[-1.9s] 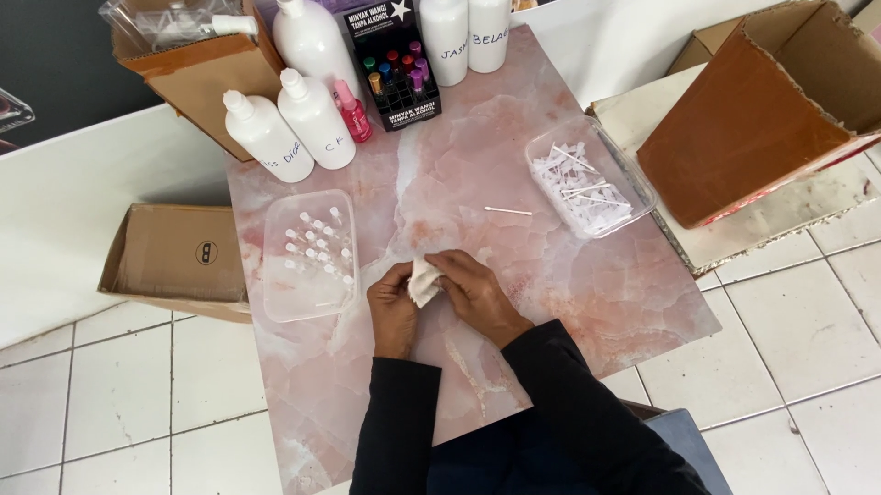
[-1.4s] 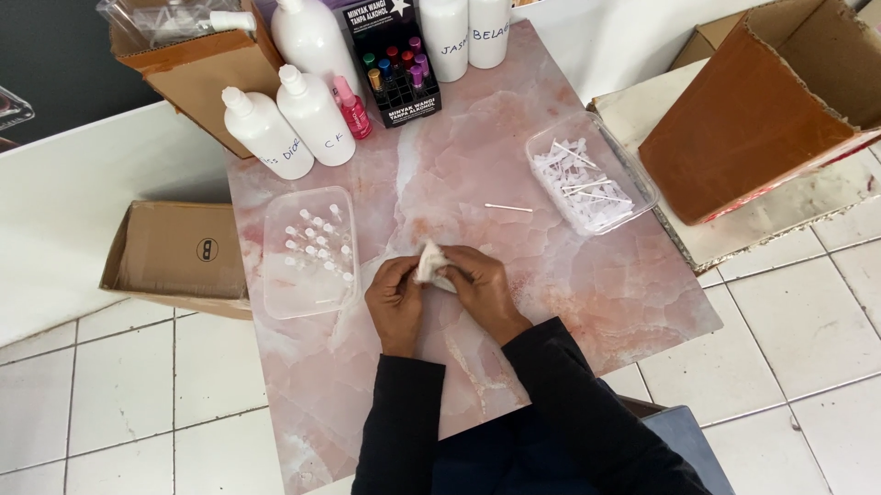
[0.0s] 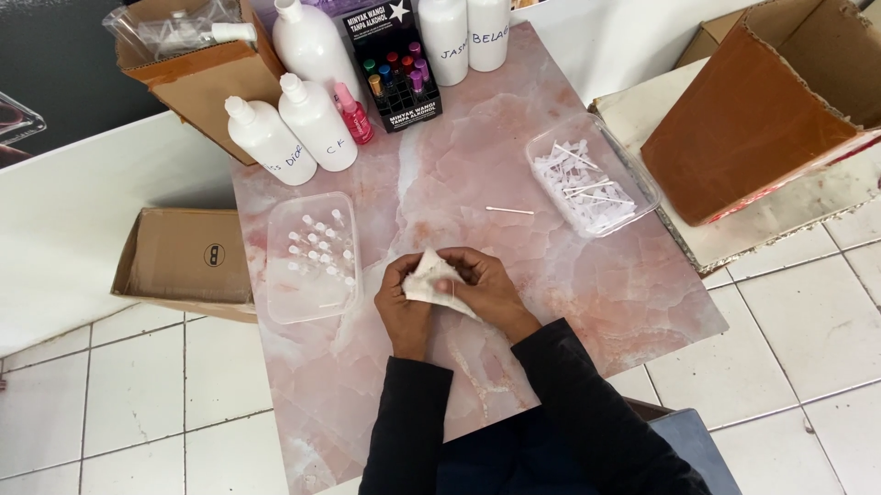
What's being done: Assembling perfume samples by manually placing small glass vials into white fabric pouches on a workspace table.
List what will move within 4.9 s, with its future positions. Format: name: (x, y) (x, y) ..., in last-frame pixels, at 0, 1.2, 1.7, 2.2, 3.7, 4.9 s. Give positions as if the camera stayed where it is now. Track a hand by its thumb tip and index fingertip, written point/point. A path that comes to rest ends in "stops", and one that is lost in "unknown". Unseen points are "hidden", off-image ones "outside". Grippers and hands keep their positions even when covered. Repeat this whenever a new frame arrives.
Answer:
cream fabric cloth: (434, 282) (459, 263) (456, 264) (459, 258) (456, 267) (456, 267)
left hand: (440, 271)/(419, 255) (422, 267)/(408, 253) (449, 274)/(438, 257) (414, 267)/(400, 254) (444, 267)/(434, 252) (447, 267)/(432, 251)
right hand: (431, 285)/(435, 255) (480, 240)/(469, 237) (436, 274)/(439, 265) (470, 255)/(467, 250) (478, 245)/(478, 237) (504, 218)/(507, 212)

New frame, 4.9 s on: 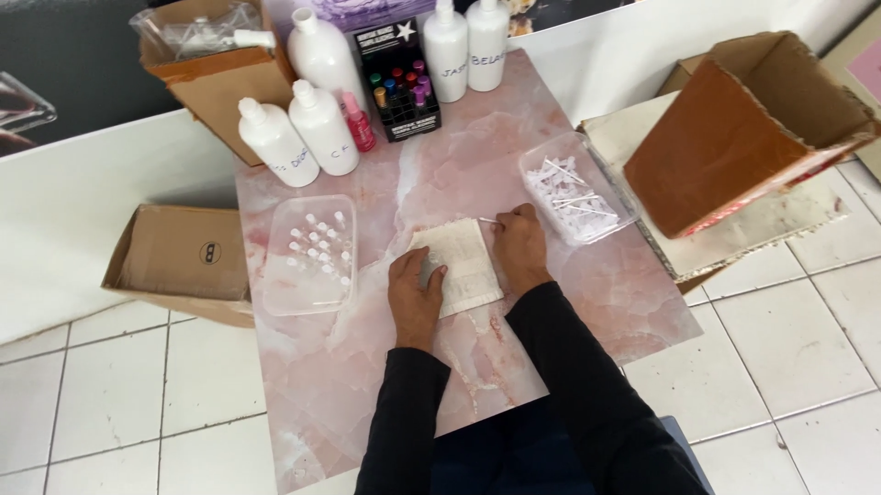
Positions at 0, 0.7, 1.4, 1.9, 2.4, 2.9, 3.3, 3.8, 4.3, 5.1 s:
white cotton swab: (494, 221) (452, 249) (439, 250) (449, 249) (439, 255) (445, 258) (461, 257) (455, 261) (458, 252) (450, 263)
left hand: (441, 267)/(427, 250) (438, 265)/(436, 247) (440, 265)/(433, 245) (432, 265)/(431, 250) (425, 261)/(419, 251) (425, 261)/(420, 252) (446, 275)/(438, 258) (446, 277)/(439, 263) (447, 274)/(443, 259) (449, 276)/(438, 266)
right hand: (496, 224)/(499, 219) (460, 241)/(458, 249) (455, 249)/(433, 239) (460, 239)/(456, 239) (455, 250)/(448, 253) (457, 251)/(449, 256) (454, 257)/(449, 251) (445, 261)/(442, 257) (464, 243)/(468, 240) (448, 262)/(443, 258)

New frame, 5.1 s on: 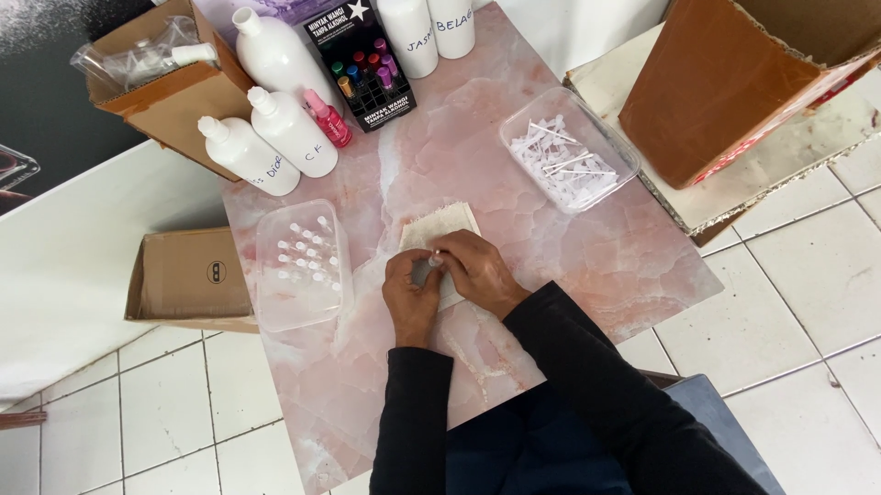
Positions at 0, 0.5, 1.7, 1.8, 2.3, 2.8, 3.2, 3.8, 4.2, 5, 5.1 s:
white cotton swab: (436, 254) (440, 255) (442, 250) (467, 229) hidden hidden hidden (480, 217) stops
small clear glass vial: (434, 261) (435, 260) (431, 258) (429, 256) (426, 254) (427, 244) stops
left hand: (444, 264)/(431, 255) (443, 265)/(432, 252) (442, 264)/(428, 252) (439, 262)/(426, 250) (438, 259)/(418, 247) (423, 269)/(416, 265) (423, 278)/(418, 270) (496, 280)/(505, 277) (566, 185)/(567, 170) (567, 167)/(569, 153) (560, 169)/(564, 161)
right hand: (436, 253)/(430, 249) (435, 253)/(433, 251) (446, 243)/(439, 239) (459, 227)/(453, 220) (474, 215)/(478, 209) (449, 252)/(450, 239) (449, 250)/(450, 240) (520, 235)/(516, 229) (572, 177)/(573, 183) (569, 156)/(561, 150) (558, 164)/(553, 151)

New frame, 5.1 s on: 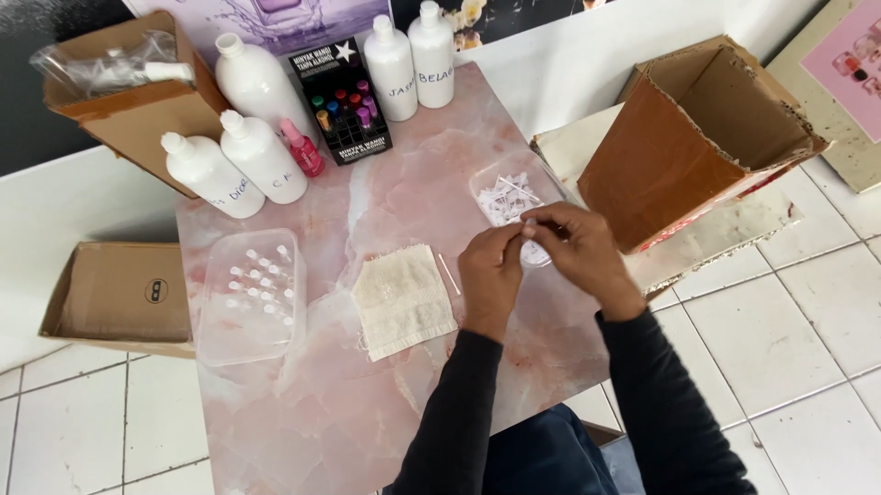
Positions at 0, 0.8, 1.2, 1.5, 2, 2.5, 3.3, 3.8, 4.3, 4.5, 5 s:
small white vial cap: (526, 224) (384, 264) (386, 279) (385, 286) hidden hidden (381, 289) (379, 286) (383, 281) (381, 281) (397, 272)
left hand: (525, 232)/(530, 226) (338, 288)/(347, 277) (403, 301)/(378, 276) (399, 299)/(383, 284) (394, 300)/(383, 286) (394, 302)/(383, 287) (395, 301)/(388, 287) (394, 299)/(387, 285) (400, 295)/(389, 282) (399, 294)/(389, 285) (390, 291)/(379, 277)
right hand: (524, 228)/(521, 216) (384, 265)/(381, 254) (390, 280)/(383, 275) (388, 284)/(380, 281) (388, 288)/(377, 289) (386, 291)/(375, 290) (386, 290)/(376, 292) (383, 288)/(374, 292) (387, 282)/(383, 286) (383, 280)/(376, 286) (402, 274)/(398, 265)

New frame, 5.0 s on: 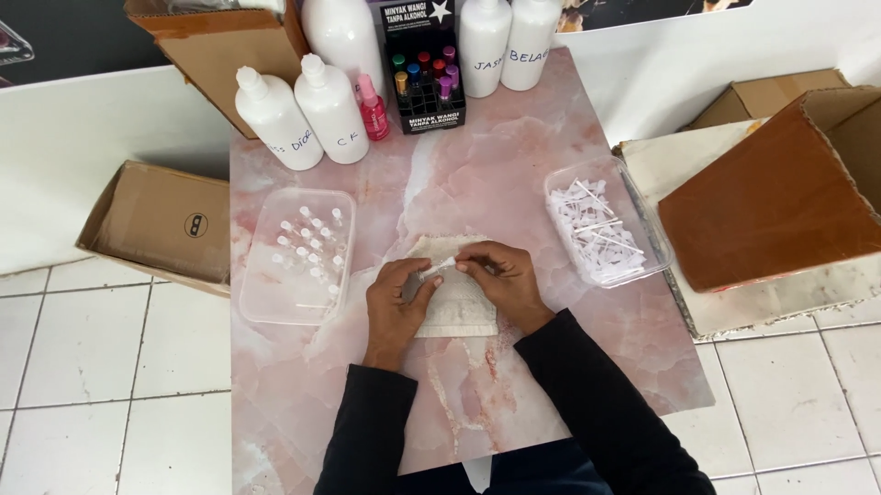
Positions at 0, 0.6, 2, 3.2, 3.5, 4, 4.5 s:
small clear glass vial: (438, 268) (439, 270) (296, 264) hidden hidden hidden hidden
small white vial cap: (452, 261) (452, 263) (293, 257) hidden hidden hidden hidden
left hand: (440, 279)/(431, 263) (440, 278)/(433, 261) (281, 294)/(285, 288) (300, 302)/(302, 295) (317, 296)/(319, 284) (413, 283)/(421, 272) outside
right hand: (457, 265)/(456, 255) (455, 264)/(450, 260) (301, 262)/(283, 257) (311, 258)/(311, 256) (349, 257)/(342, 257) (429, 277)/(422, 274) outside/(878, 150)

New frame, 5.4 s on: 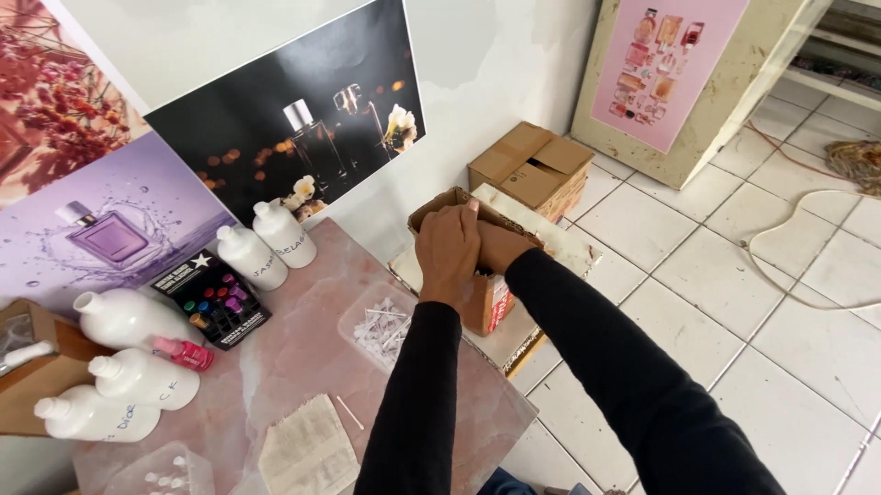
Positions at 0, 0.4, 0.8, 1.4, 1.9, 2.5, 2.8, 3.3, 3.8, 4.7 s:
cream fabric cloth: (308, 451) (308, 451) (308, 451) (308, 451) (308, 451) (274, 462) (249, 474) stops
white cotton swab: (350, 412) (350, 412) (350, 412) (350, 412) (350, 412) (350, 412) (350, 412) (350, 412) (344, 408) (339, 382)
small clear glass vial: hidden (478, 197) (458, 209) (303, 340) (288, 423) (289, 430) (290, 429) (278, 437) (278, 437) hidden
small clear glass vial: hidden hidden (447, 206) (248, 380) (253, 416) (259, 452) (262, 467) (265, 474) hidden hidden
left hand: (471, 199)/(473, 221) (450, 192)/(460, 188) (449, 207)/(442, 195) (264, 356)/(260, 353) (269, 475)/(274, 459) (268, 447)/(258, 439) (262, 462)/(259, 449) (268, 460)/(258, 444) (293, 434)/(261, 431) (284, 432)/(271, 428)
right hand: (453, 254)/(456, 243) (477, 207)/(463, 189) (451, 219)/(453, 197) (301, 354)/(279, 337) (288, 429)/(270, 418) (287, 437)/(274, 427) (287, 437)/(275, 427) (284, 450)/(266, 429) (351, 414)/(352, 406) (359, 378)/(361, 374)

